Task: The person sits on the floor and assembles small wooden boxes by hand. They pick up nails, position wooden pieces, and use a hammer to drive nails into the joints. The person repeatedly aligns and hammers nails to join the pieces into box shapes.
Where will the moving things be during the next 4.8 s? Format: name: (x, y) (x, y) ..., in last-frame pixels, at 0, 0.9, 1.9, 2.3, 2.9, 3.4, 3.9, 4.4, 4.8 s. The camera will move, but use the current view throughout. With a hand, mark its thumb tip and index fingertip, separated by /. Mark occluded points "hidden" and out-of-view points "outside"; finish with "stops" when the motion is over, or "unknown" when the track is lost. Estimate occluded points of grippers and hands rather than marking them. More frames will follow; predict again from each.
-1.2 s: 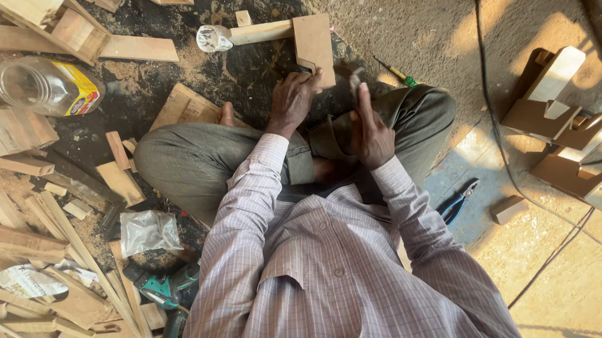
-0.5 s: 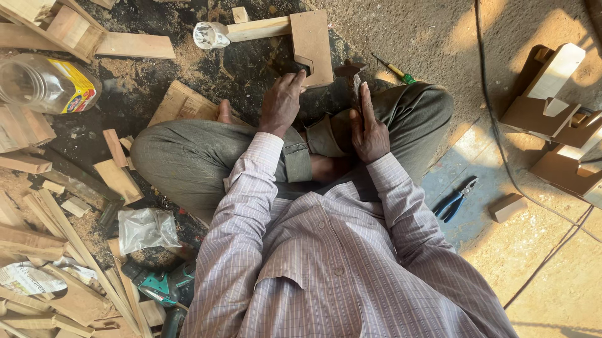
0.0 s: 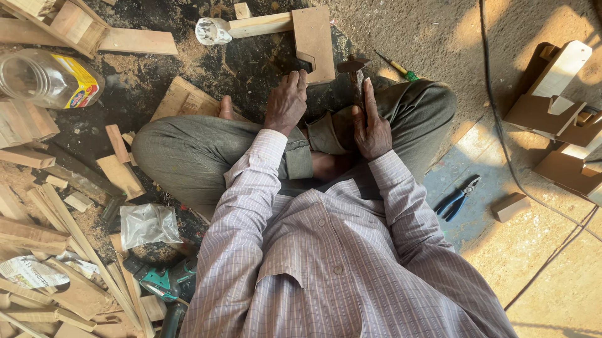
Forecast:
hammer with wooden handle: (357, 80) (369, 73) (377, 67) (370, 78) (366, 82) (371, 84) (367, 85) (342, 93) (330, 92)
left hand: (301, 85)/(300, 70) (226, 100)/(219, 89) (177, 178)/(171, 177) (166, 184)/(162, 183) (165, 147)/(163, 147) (302, 79)/(299, 68) (302, 80)/(298, 72) (309, 82)/(304, 75) (309, 82)/(305, 74)
right hand: (356, 108)/(371, 80) (365, 104)/(385, 76) (368, 94)/(396, 65) (361, 107)/(389, 78) (358, 110)/(377, 93) (360, 111)/(365, 104) (359, 111)/(364, 104) (346, 122)/(361, 93) (340, 122)/(344, 93)

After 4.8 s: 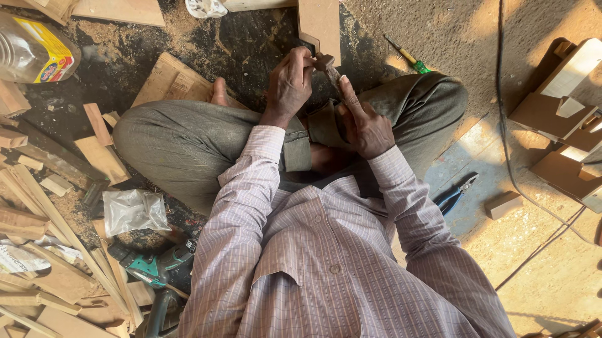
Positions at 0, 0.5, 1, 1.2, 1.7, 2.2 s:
hammer with wooden handle: (333, 77) (344, 75) (334, 76) (345, 70) (336, 71) (347, 69)
right hand: (341, 110)/(348, 80) (345, 108)/(355, 78) (345, 107)/(351, 76) (349, 104)/(358, 74) (349, 104)/(352, 73) (352, 102)/(362, 72)

